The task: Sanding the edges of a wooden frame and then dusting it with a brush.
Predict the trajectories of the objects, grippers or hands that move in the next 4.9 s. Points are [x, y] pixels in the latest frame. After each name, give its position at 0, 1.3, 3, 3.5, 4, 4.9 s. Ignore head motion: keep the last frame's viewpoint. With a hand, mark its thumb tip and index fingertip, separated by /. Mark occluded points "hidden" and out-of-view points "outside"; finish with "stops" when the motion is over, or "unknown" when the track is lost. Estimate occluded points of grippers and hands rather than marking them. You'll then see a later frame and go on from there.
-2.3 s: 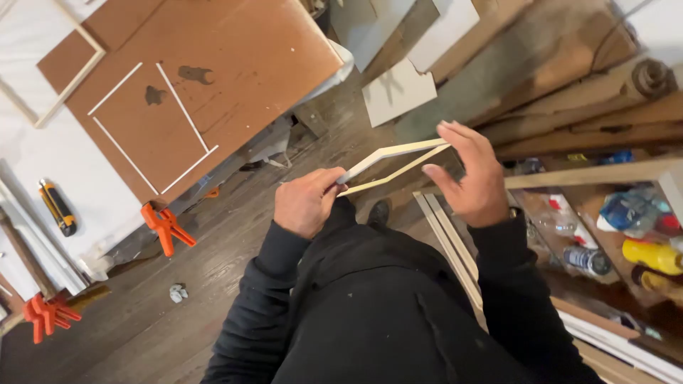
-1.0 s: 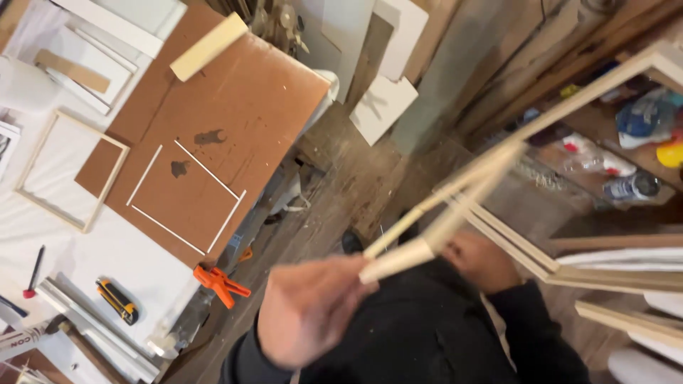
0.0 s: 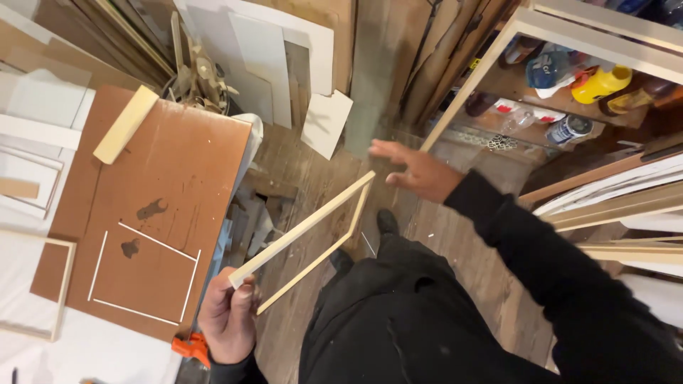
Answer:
light wooden rectangular frame: [304, 243] [323, 182] [491, 228] [361, 269] [358, 259] [379, 248]
left hand: [251, 282]/[252, 276] [264, 198]/[273, 203] unknown
right hand: [386, 178]/[378, 145] [378, 143]/[375, 145] [540, 138]/[513, 106] [437, 269]/[421, 242] [442, 332]/[421, 312] [441, 328]/[441, 323]

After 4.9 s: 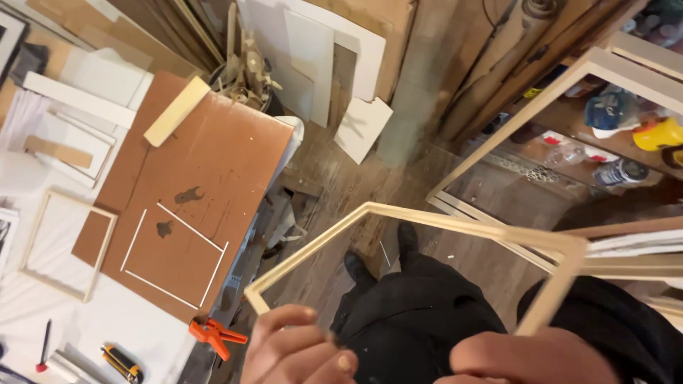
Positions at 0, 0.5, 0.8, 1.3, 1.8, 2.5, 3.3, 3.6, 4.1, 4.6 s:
light wooden rectangular frame: [411, 293] [334, 180] [352, 189] [347, 194] [271, 168] [187, 196] [209, 116] [208, 154] [197, 156] [193, 157]
yellow sanding block: [176, 111] [176, 111] [176, 111] [176, 111] [176, 111] [176, 111] [176, 111] [176, 111] [187, 74] [208, 141]
right hand: outside [426, 185]/[411, 161] [413, 159]/[397, 163] [404, 152]/[391, 149] [329, 165]/[322, 159] [220, 114]/[216, 106] [238, 75]/[239, 82] [220, 100]/[201, 85] [263, 85]/[253, 71] [249, 149]/[234, 136]

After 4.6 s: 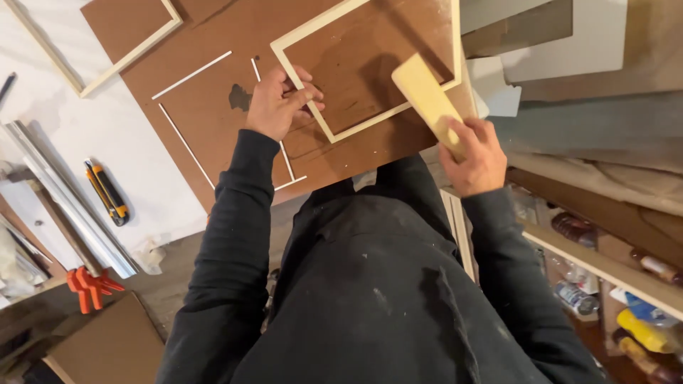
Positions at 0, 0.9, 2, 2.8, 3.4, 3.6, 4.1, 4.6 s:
light wooden rectangular frame: [368, 53] [358, 70] [355, 76] [354, 78] [358, 84] [364, 92] [379, 108] [391, 106]
yellow sanding block: [430, 105] [335, 127] [384, 103] [379, 122] [332, 139] [331, 111] [372, 125] [407, 101]
left hand: [308, 90]/[308, 78] [299, 83]/[295, 74] [299, 84]/[295, 73] [297, 82]/[292, 72] [300, 83]/[295, 74] [309, 105]/[306, 99] [319, 132]/[315, 125] [323, 131]/[315, 122]
right hand: [445, 148]/[454, 120] [353, 168]/[358, 143] [380, 140]/[391, 116] [383, 157]/[392, 136] [336, 183]/[345, 157] [347, 155]/[357, 130] [377, 165]/[384, 141] [402, 146]/[411, 125]

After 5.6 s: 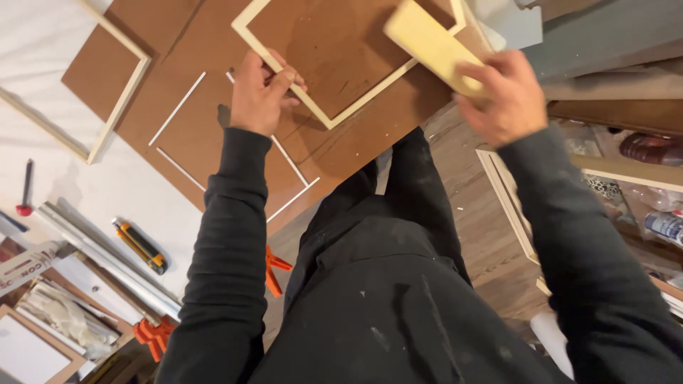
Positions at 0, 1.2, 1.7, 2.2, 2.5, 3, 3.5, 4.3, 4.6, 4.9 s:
light wooden rectangular frame: [347, 37] [332, 24] [342, 37] [378, 68] [438, 84] [421, 84] [412, 83] [425, 85] [422, 83] [417, 86]
yellow sanding block: [438, 50] [371, 79] [369, 77] [437, 33] [446, 31] [447, 53] [453, 42] [394, 77] [374, 83] [437, 30]
left hand: [286, 71]/[280, 63] [279, 82]/[270, 74] [299, 112]/[292, 109] [347, 135]/[342, 127] [363, 123]/[361, 111] [364, 125]/[363, 114] stops
right hand: [458, 101]/[461, 71] [420, 113]/[410, 82] [411, 114]/[403, 81] [454, 84]/[458, 51] [462, 87]/[467, 50] [463, 107]/[463, 75] [471, 96]/[473, 67] [426, 118]/[419, 86] [409, 126]/[405, 101] [448, 88]/[448, 59]

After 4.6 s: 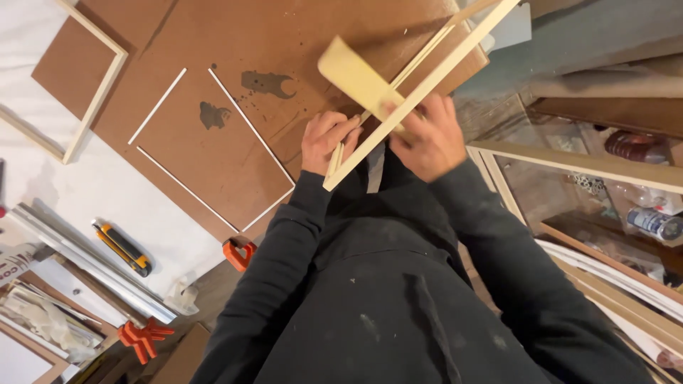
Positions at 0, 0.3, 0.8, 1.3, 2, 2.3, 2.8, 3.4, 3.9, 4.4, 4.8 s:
light wooden rectangular frame: [416, 85] [411, 89] [400, 83] [415, 81] [414, 71] [382, 61] [361, 51] [360, 53] [354, 45] [360, 42] [331, 61]
yellow sanding block: [366, 85] [432, 30] [389, 28] [377, 37] [348, 107] [421, 44] [379, 82] [351, 128] [462, 193] [472, 198] [421, 121]
left hand: [356, 130]/[357, 119] [357, 131]/[358, 119] [356, 128]/[356, 117] [356, 133]/[354, 118] [339, 134]/[337, 129] [340, 127]/[332, 122] [329, 116]/[319, 106] [325, 114]/[313, 101] [299, 96]/[279, 106] [285, 9]/[278, 12] [311, 128]/[306, 116]
right hand: [402, 130]/[398, 105] [443, 91]/[444, 61] [423, 89]/[425, 61] [409, 88]/[408, 57] [391, 144]/[381, 117] [433, 105]/[433, 78] [411, 133]/[411, 110] [369, 179]/[365, 153] [465, 235]/[476, 214] [472, 241]/[493, 216] [433, 171]/[445, 143]

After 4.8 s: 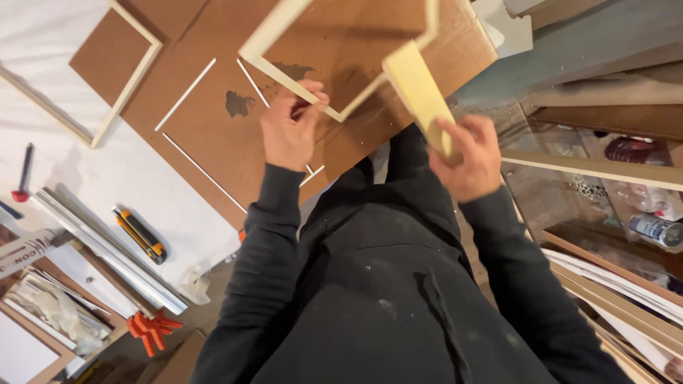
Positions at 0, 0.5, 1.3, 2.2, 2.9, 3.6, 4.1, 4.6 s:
light wooden rectangular frame: [344, 37] [400, 68] [357, 20] [418, 2] [397, 27] [364, 37] [361, 33] [358, 30]
yellow sanding block: [423, 100] [364, 111] [361, 54] [356, 77] [334, 38] [388, 40] [358, 28] [317, 43]
left hand: [321, 100]/[317, 88] [346, 125]/[343, 122] [311, 80]/[307, 72] [329, 83]/[322, 77] [315, 91]/[310, 79] [310, 87]/[302, 82] [312, 83]/[302, 77] [312, 83]/[302, 70]
right hand: [432, 150]/[444, 120] [387, 155]/[383, 129] [383, 104]/[383, 72] [381, 125]/[375, 95] [357, 96]/[357, 65] [391, 93]/[394, 66] [371, 84]/[370, 57] [345, 96]/[337, 71]

